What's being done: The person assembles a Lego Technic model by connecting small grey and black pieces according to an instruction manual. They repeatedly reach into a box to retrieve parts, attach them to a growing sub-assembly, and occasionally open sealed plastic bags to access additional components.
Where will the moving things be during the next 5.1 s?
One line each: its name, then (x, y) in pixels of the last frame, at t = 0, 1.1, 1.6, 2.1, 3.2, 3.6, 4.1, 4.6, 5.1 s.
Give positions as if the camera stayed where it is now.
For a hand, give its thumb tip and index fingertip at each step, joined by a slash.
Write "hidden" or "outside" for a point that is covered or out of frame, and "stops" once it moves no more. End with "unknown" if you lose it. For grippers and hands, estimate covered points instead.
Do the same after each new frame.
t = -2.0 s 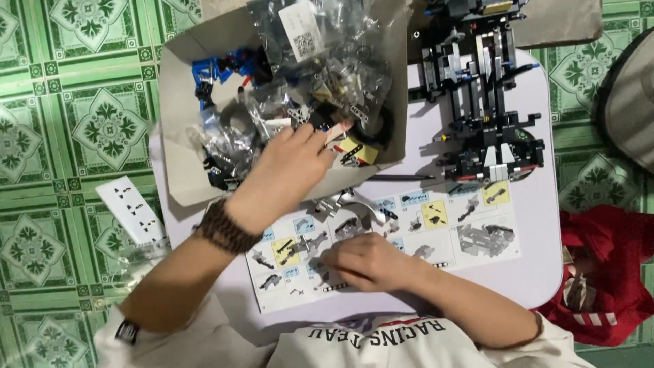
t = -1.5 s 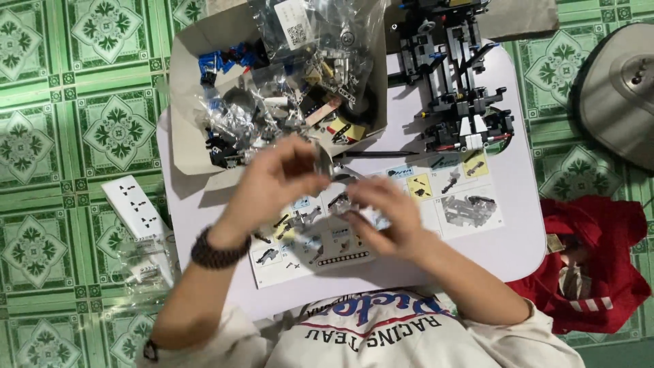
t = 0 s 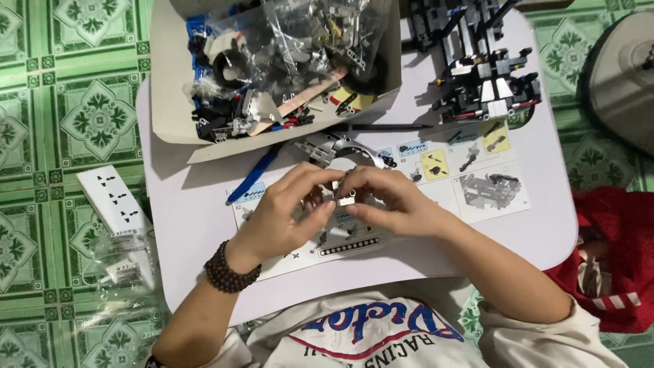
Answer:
small curved silver Lego panel: (344, 196) (334, 194) (337, 193) (329, 192) (329, 186) (336, 190) stops
left hand: (335, 202)/(347, 174) (325, 199)/(335, 179) (324, 210)/(331, 164) (321, 202)/(321, 167) (317, 194)/(323, 174) (320, 200)/(329, 186) (321, 202)/(335, 192) (325, 211)/(331, 187) (331, 211)/(326, 194)
right hand: (348, 207)/(335, 195) (341, 197)/(330, 174) (352, 189)/(340, 172) (344, 196)/(332, 180) (347, 192)/(341, 181) (350, 190)/(342, 177) (352, 185)/(342, 178) (350, 187)/(342, 184) (351, 185)/(336, 177)

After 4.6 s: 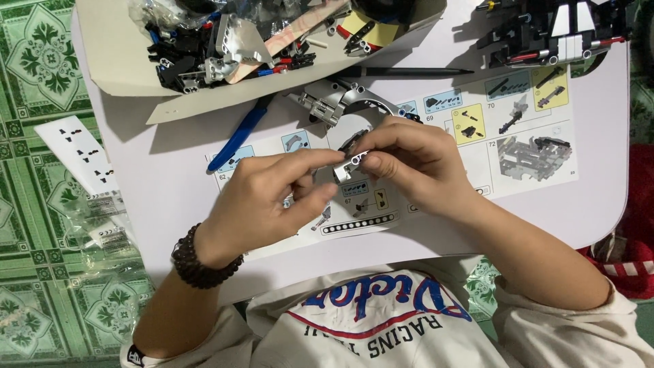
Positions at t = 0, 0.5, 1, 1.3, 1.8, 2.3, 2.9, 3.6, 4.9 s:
small curved silver Lego panel: (350, 167) (348, 165) (356, 161) (360, 149) (361, 151) (365, 153) (350, 168) (355, 183) (369, 147)
small silver Lego connector sub-assembly: (290, 174) (290, 174) (290, 174) (290, 174) (303, 169) (327, 173) (331, 181) (333, 189) (348, 169)
left hand: (332, 190)/(340, 157) (339, 189)/(333, 167) (339, 202)/(332, 160) (291, 177)/(283, 156) (310, 186)/(298, 167) (335, 194)/(332, 183) (342, 192)/(338, 202) (343, 204)/(342, 211) (342, 182)/(333, 164)
right hand: (367, 159)/(354, 153) (367, 155)/(347, 143) (363, 167)/(354, 152) (369, 153)/(362, 130) (369, 154)/(363, 136) (371, 158)/(359, 134) (363, 171)/(356, 157) (360, 180)/(355, 174) (378, 150)/(368, 133)

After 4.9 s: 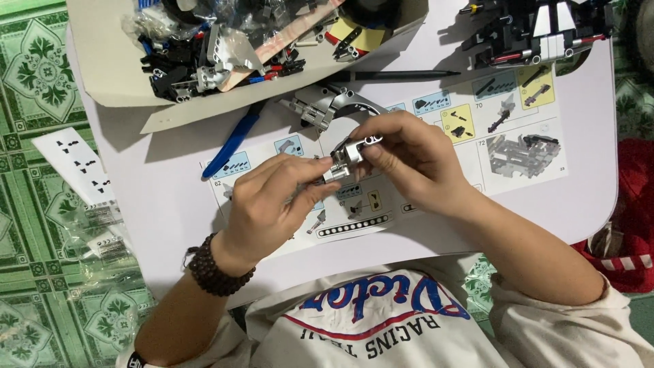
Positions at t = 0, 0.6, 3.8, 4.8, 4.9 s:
small curved silver Lego panel: (359, 149) (359, 157) (421, 86) (377, 130) (375, 132)
small silver Lego connector sub-assembly: (336, 171) (339, 180) (380, 100) (351, 139) (348, 140)
right hand: (368, 152)/(358, 136) (366, 160)/(354, 148) (429, 84)/(420, 60) (396, 142)/(380, 131) (390, 138)/(376, 128)

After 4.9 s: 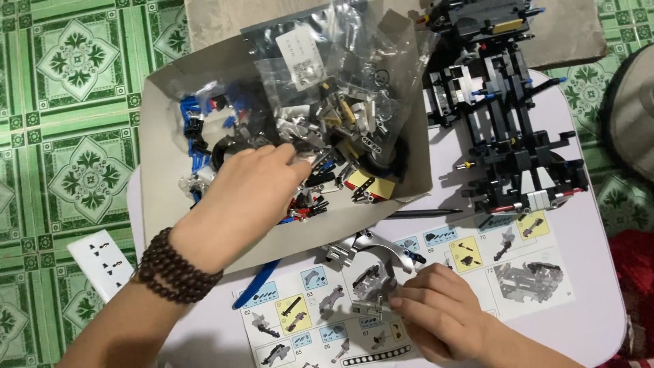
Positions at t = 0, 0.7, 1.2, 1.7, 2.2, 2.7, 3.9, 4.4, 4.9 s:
small curved silver Lego panel: (391, 302) (389, 283) (387, 279) (386, 283) (388, 284) (385, 290) (406, 275) (408, 250) (438, 233)
small silver Lego connector sub-assembly: (368, 309) (364, 296) (365, 295) (365, 295) (365, 294) (363, 300) (378, 278) (377, 253) (408, 235)
crumpled clear bag of silver panels: (286, 135) (260, 151) (262, 145) (286, 143) (300, 134) stops
small clear bag with white label: (196, 184) hidden hidden hidden (222, 183) (211, 173) (208, 154) stops
left hand: (269, 186)/(293, 183) (220, 215)/(259, 204) (186, 217)/(213, 228) (207, 202)/(243, 200) (204, 197)/(204, 173) (187, 210)/(203, 211) (318, 311)/(325, 307) (354, 323)/(358, 318) (408, 302)/(414, 293)
right hand: (405, 306)/(393, 302) (404, 296)/(391, 284) (401, 288)/(392, 281) (402, 285)/(391, 281) (406, 286)/(392, 282) (401, 289)/(391, 287) (417, 272)/(402, 265) (412, 253)/(406, 240) (441, 236)/(440, 222)

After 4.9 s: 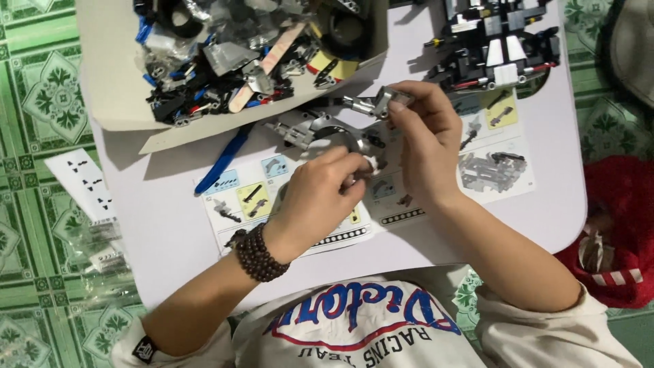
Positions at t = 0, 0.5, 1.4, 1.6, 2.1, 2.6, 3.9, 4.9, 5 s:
small curved silver Lego panel: (390, 100) (391, 99) (378, 112) (377, 116) (373, 114) (370, 114) (388, 101) (373, 111) (373, 112)
small silver Lego connector sub-assembly: (360, 104) (362, 104) (352, 122) (351, 128) (346, 125) (344, 125) (359, 108) (347, 127) (347, 126)
left hand: (361, 180)/(368, 171) (352, 187)/(358, 178) (125, 66)/(155, 48) (128, 85)/(136, 84) (152, 100)/(146, 98) (98, 32)/(83, 29) (303, 154)/(320, 154) (138, 94)/(124, 83) (131, 91)/(120, 77)
right hand: (393, 103)/(393, 88) (395, 102)/(392, 86) (385, 114)/(385, 100) (385, 118)/(384, 104) (381, 113)/(377, 103) (378, 115)/(374, 103) (393, 102)/(389, 89) (381, 113)/(377, 100) (381, 112)/(376, 99)

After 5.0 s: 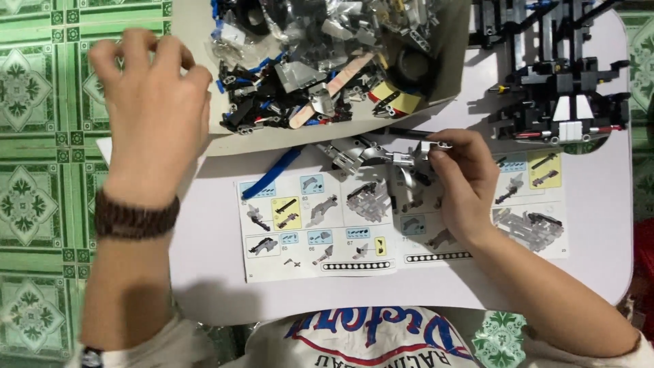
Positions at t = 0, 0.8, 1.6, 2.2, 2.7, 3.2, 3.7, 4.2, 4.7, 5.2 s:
small curved silver Lego panel: (430, 149) (434, 147) (445, 145) (443, 147) (434, 154) (437, 151) (434, 152) (436, 147) (448, 143) (449, 142)
small silver Lego connector sub-assembly: (402, 158) (406, 157) (414, 153) (413, 155) (403, 162) (407, 159) (406, 160) (407, 155) (412, 149) (414, 149)
left hand: (204, 98)/(198, 85) (247, 109)/(250, 92) (397, 200)/(407, 201) (362, 191)/(375, 194) (221, 87)/(238, 88) (234, 75)/(239, 83) (226, 107)/(244, 115) (246, 104)/(256, 102) (235, 108)/(258, 112) (228, 104)/(246, 89)
right hand: (438, 150)/(435, 138) (441, 150)/(438, 139) (450, 148)/(446, 133) (450, 148)/(445, 133) (442, 151)/(438, 141) (444, 152)/(439, 141) (443, 148)/(435, 139) (446, 146)/(440, 136) (454, 147)/(452, 134) (453, 145)/(454, 131)

